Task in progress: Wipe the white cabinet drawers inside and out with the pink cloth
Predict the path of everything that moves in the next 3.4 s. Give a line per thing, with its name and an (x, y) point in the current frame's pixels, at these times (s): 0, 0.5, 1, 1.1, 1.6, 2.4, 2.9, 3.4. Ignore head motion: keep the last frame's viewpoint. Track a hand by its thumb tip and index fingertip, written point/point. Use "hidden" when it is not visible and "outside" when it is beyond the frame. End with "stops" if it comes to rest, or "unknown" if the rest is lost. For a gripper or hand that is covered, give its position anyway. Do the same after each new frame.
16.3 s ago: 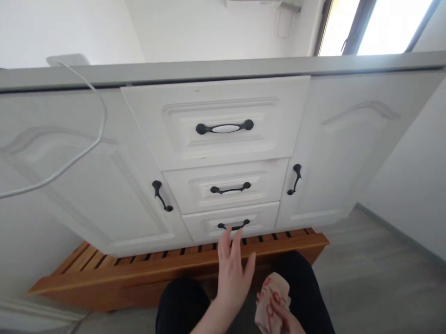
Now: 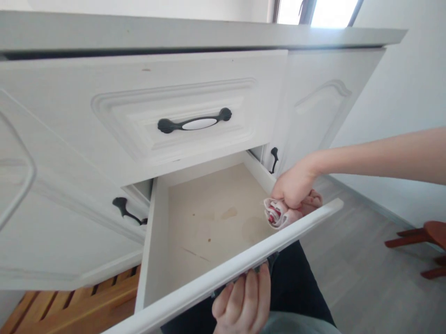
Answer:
pink cloth with red print: hidden (305, 193) (96, 319) (175, 274) (367, 198) (294, 181) (207, 194) (134, 188)
white drawer with black handle: (220, 241) (219, 250) (223, 222) (214, 232) (215, 226) (216, 218) (223, 209) (217, 184)
left hand: (256, 278)/(264, 270) (260, 279)/(267, 271) (254, 285)/(256, 289) (252, 280)/(260, 278) unknown

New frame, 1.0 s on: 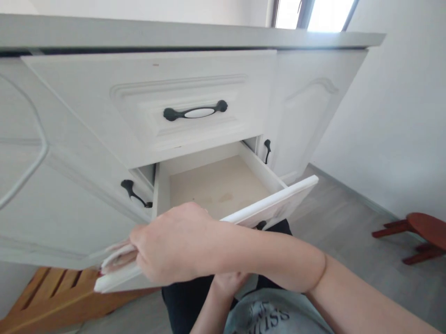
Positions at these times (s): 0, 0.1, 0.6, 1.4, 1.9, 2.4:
pink cloth with red print: (120, 257) (179, 231) (341, 179) (280, 164) (205, 173) (141, 171)
white drawer with black handle: (220, 204) (211, 211) (212, 206) (212, 198) (220, 193) (214, 172)
left hand: (246, 255)/(247, 257) (244, 249)/(250, 246) unknown
right hand: (140, 259)/(145, 253) (196, 226)/(201, 230) (345, 154)/(327, 155) (295, 155)/(297, 144) (200, 193)/(199, 165) (149, 192)/(127, 180)

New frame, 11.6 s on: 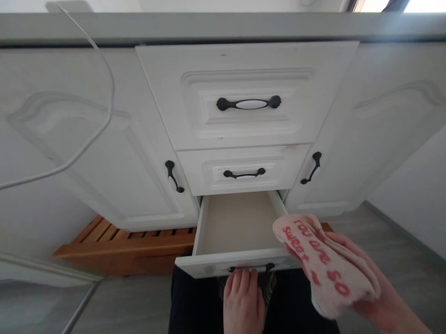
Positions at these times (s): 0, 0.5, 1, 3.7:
pink cloth with red print: (324, 263) (232, 221) hidden (291, 253)
white drawer with black handle: (240, 241) (246, 252) (240, 250) (238, 247)
left hand: (258, 287)/(256, 271) (267, 307)/(263, 284) (255, 298)/(262, 286) (259, 302)/(263, 288)
right hand: (325, 242)/(316, 238) (225, 212)/(226, 214) (203, 199)/(201, 195) (262, 221)/(263, 218)

